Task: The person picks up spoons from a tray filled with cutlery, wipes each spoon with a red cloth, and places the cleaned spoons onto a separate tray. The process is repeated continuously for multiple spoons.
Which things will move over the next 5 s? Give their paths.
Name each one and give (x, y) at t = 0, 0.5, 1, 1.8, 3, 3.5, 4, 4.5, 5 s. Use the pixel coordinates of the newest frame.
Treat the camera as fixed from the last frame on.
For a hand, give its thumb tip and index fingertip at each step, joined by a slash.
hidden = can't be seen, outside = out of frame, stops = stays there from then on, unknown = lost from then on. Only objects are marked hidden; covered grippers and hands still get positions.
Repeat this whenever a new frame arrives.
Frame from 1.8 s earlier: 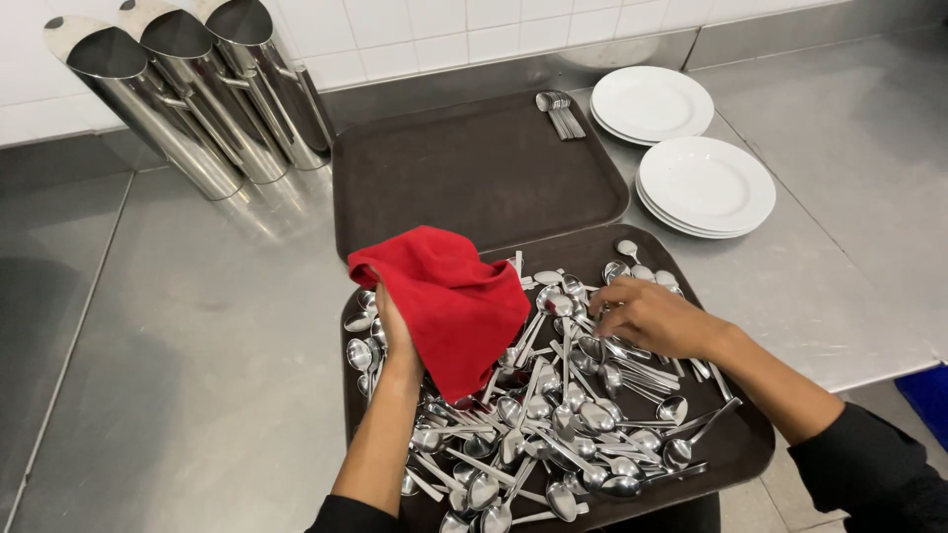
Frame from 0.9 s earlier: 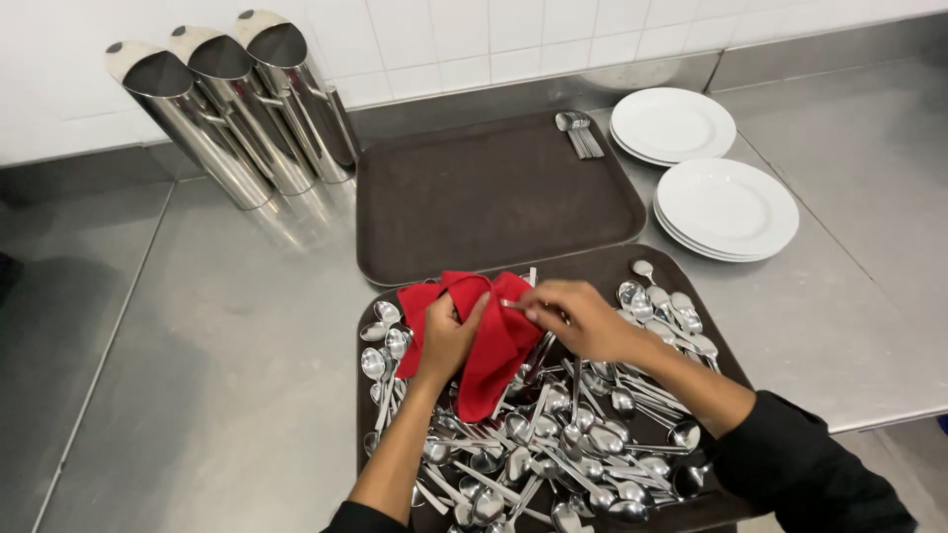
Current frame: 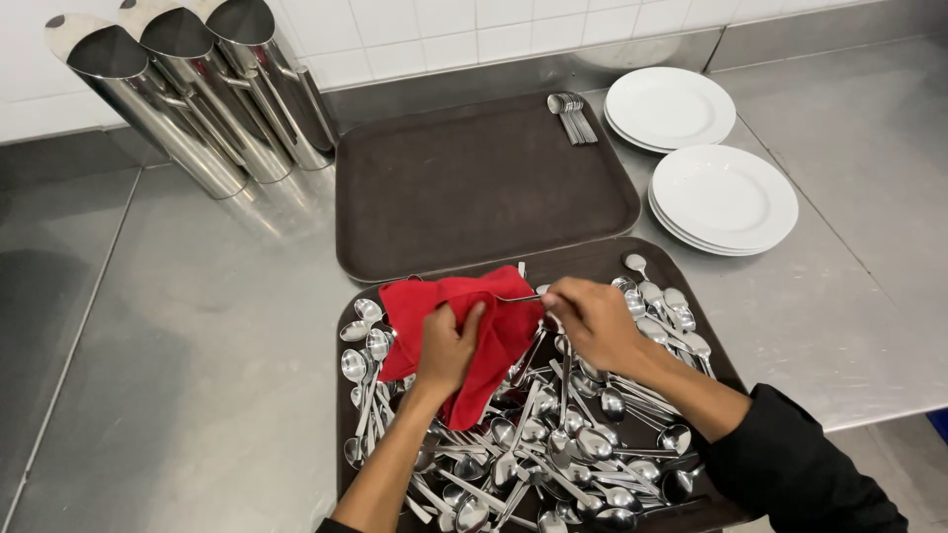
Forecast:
small steel spoon: (507, 299) (503, 303) (501, 323) (501, 308) (498, 314) (502, 319) (496, 315) (505, 335) (495, 315)
left hand: (490, 307)/(484, 331) (481, 298)/(479, 318) (484, 305)/(483, 314) (475, 295)/(472, 309) (483, 301)/(469, 307) (492, 314)/(477, 311) (444, 298)/(454, 301) (494, 314)/(474, 357) (467, 311)/(455, 339)
right hand: (547, 301)/(542, 307) (537, 325)/(534, 327) (529, 345)/(540, 355) (539, 328)/(543, 341) (535, 330)/(533, 339) (538, 330)/(536, 326) (529, 329)/(522, 324) (546, 337)/(532, 334) (525, 329)/(514, 332)

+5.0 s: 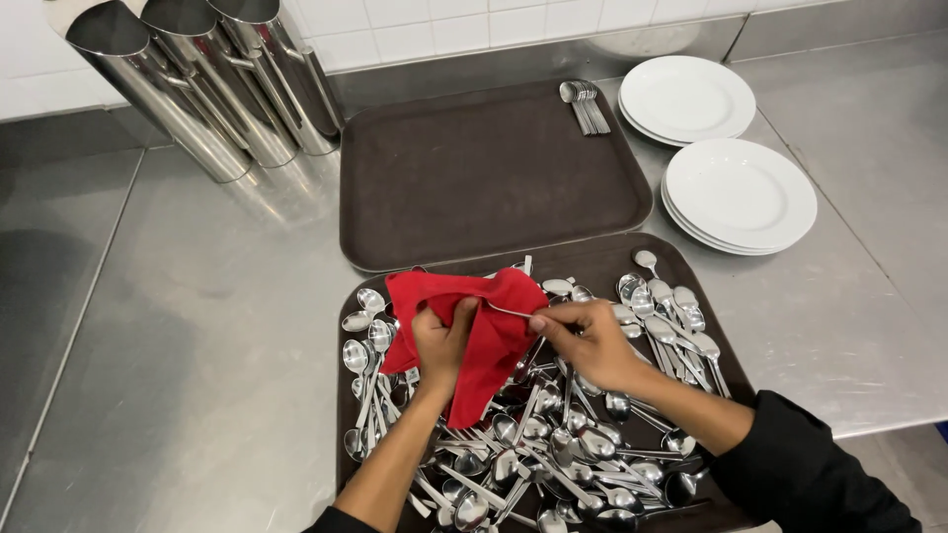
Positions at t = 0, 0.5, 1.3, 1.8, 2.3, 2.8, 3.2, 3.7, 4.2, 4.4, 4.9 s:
small steel spoon: (502, 309) (502, 318) (488, 316) (496, 323) (509, 297) (496, 326) (499, 325) (498, 304) (499, 305) (512, 299) (515, 295)
left hand: (473, 303)/(460, 331) (495, 291)/(481, 316) (452, 281)/(442, 318) (481, 297)/(478, 306) (537, 328)/(523, 350) (487, 299)/(483, 320) (494, 306)/(484, 331) (531, 328)/(524, 344) (515, 313)/(505, 330) (539, 330)/(528, 345) (530, 329)/(522, 341)
right hand: (533, 324)/(521, 327) (526, 346)/(529, 371) (528, 346)/(536, 363) (516, 368)/(533, 384) (530, 356)/(555, 374) (510, 381)/(526, 393) (510, 384)/(525, 397) (526, 357)/(545, 373) (518, 379)/(528, 392) (527, 370)/(544, 381) (520, 369)/(545, 388)

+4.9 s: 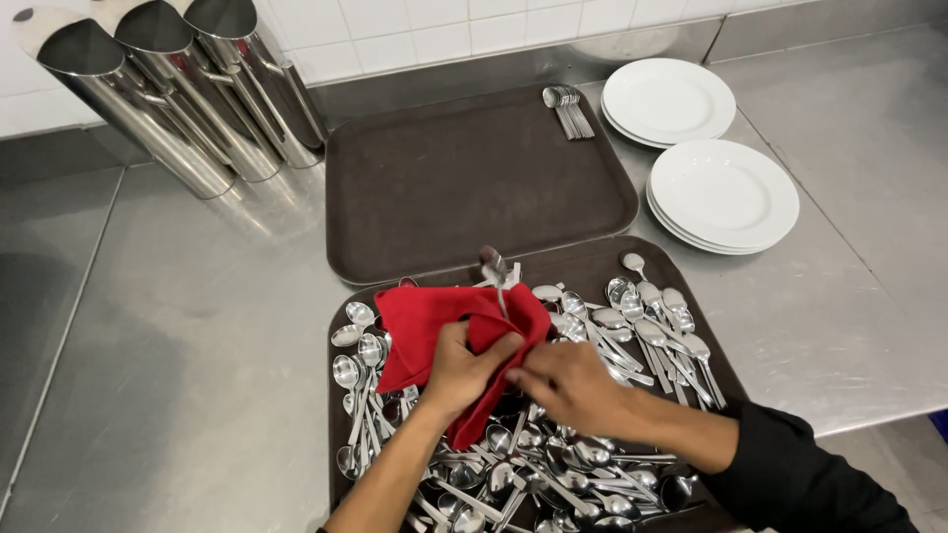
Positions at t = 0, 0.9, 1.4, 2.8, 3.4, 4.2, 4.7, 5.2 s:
small steel spoon: (504, 302) (493, 327) (500, 303) (550, 302) (562, 292) (573, 210) (577, 128) (569, 115)
left hand: (519, 335)/(512, 347) (498, 318)/(493, 339) (526, 337)/(514, 355) (547, 337)/(519, 379) (535, 336)/(510, 380) (527, 342)/(500, 370) (526, 344)/(499, 369) (525, 354)/(507, 365)
right hand: (511, 377)/(536, 395) (511, 387)/(526, 401) (518, 368)/(534, 384) (537, 307)/(536, 329) (552, 299)/(554, 328) (565, 229)/(572, 244) (571, 131)/(577, 129) (564, 121)/(567, 122)

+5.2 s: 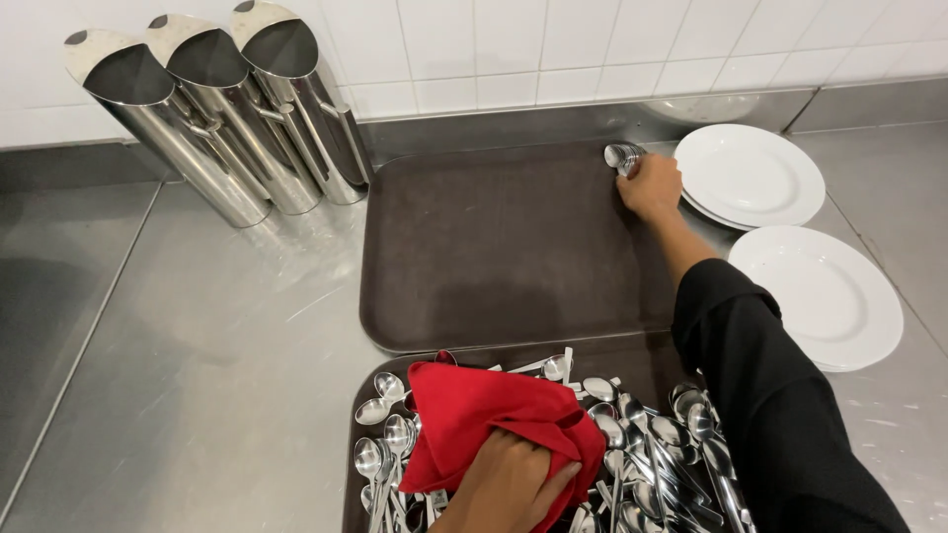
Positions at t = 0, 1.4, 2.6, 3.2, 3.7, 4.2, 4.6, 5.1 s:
red cloth: (496, 420) (497, 417) (498, 419) (498, 425) (498, 417) (496, 399) (501, 404) (502, 406)
left hand: (573, 465)/(549, 471) (572, 460)/(549, 466) (573, 461)/(552, 465) (577, 460)/(540, 482) (435, 372)/(458, 391) (424, 368)/(444, 373) (444, 377)/(462, 371) (460, 387)/(478, 365)
right hand: (624, 179)/(628, 181) (622, 173)/(633, 170) (620, 173)/(621, 148) (632, 185)/(633, 161) (630, 380)/(646, 389) (675, 484)/(662, 483) (675, 481)/(675, 477) (629, 415)/(617, 399)

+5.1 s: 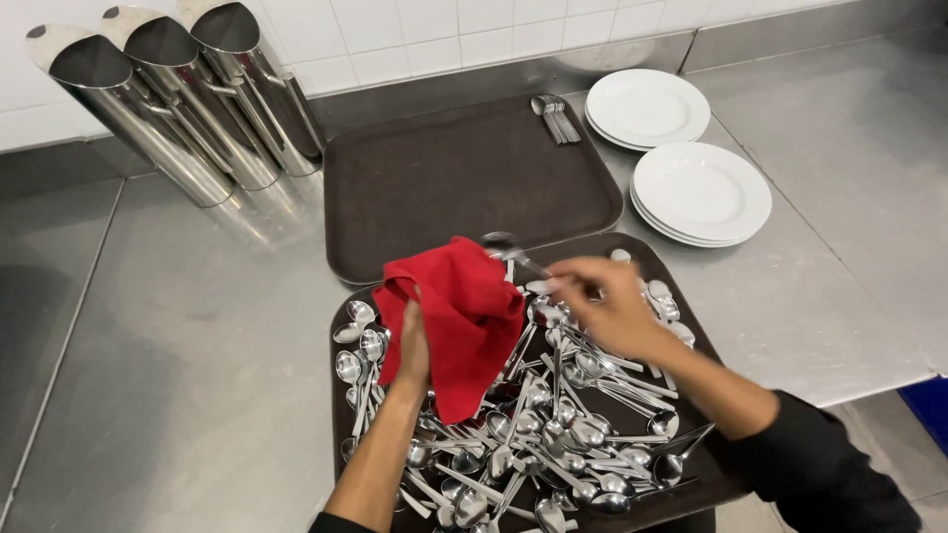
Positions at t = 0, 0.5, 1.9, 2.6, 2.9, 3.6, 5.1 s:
red cloth: (459, 315) (461, 331) stops
small steel spoon: (530, 265) (491, 300) (495, 322) (507, 316) (495, 309) (509, 331) (501, 325)
left hand: (420, 299)/(436, 289) (474, 296)/(451, 330) (485, 303)/(459, 323) (503, 311)/(484, 335) (475, 295)/(465, 315) (510, 323)/(499, 331) (504, 316)/(471, 330)
right hand: (551, 288)/(540, 276) (523, 310)/(526, 321) (526, 335)/(543, 352) (540, 313)/(550, 332) (531, 325)/(547, 346) stops

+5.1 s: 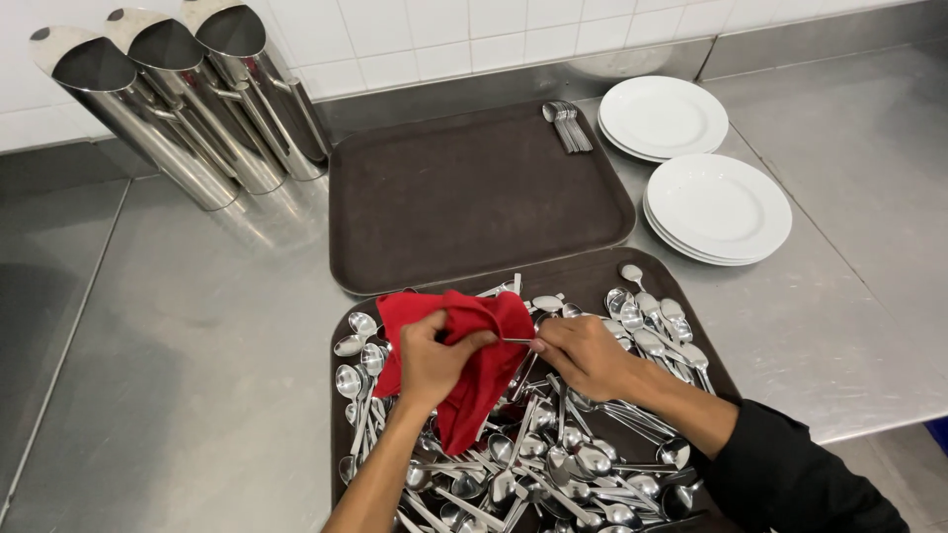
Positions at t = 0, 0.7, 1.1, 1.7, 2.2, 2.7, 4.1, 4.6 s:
small steel spoon: (504, 339) (511, 333) (482, 340) (490, 337) (490, 329) (503, 312) (533, 317) (551, 316)
left hand: (506, 331)/(472, 344) (496, 331)/(472, 358) (450, 306)/(445, 335) (476, 317)/(478, 335) (497, 330)/(501, 337) (520, 346)/(520, 349) (543, 352)/(531, 382) (548, 351)/(530, 387)
right hand: (535, 340)/(553, 359) (539, 330)/(548, 348) (522, 373)/(535, 390) (510, 387)/(534, 407) (514, 382)/(528, 408) (522, 372)/(532, 392) (528, 331)/(528, 345) (538, 322)/(538, 337)

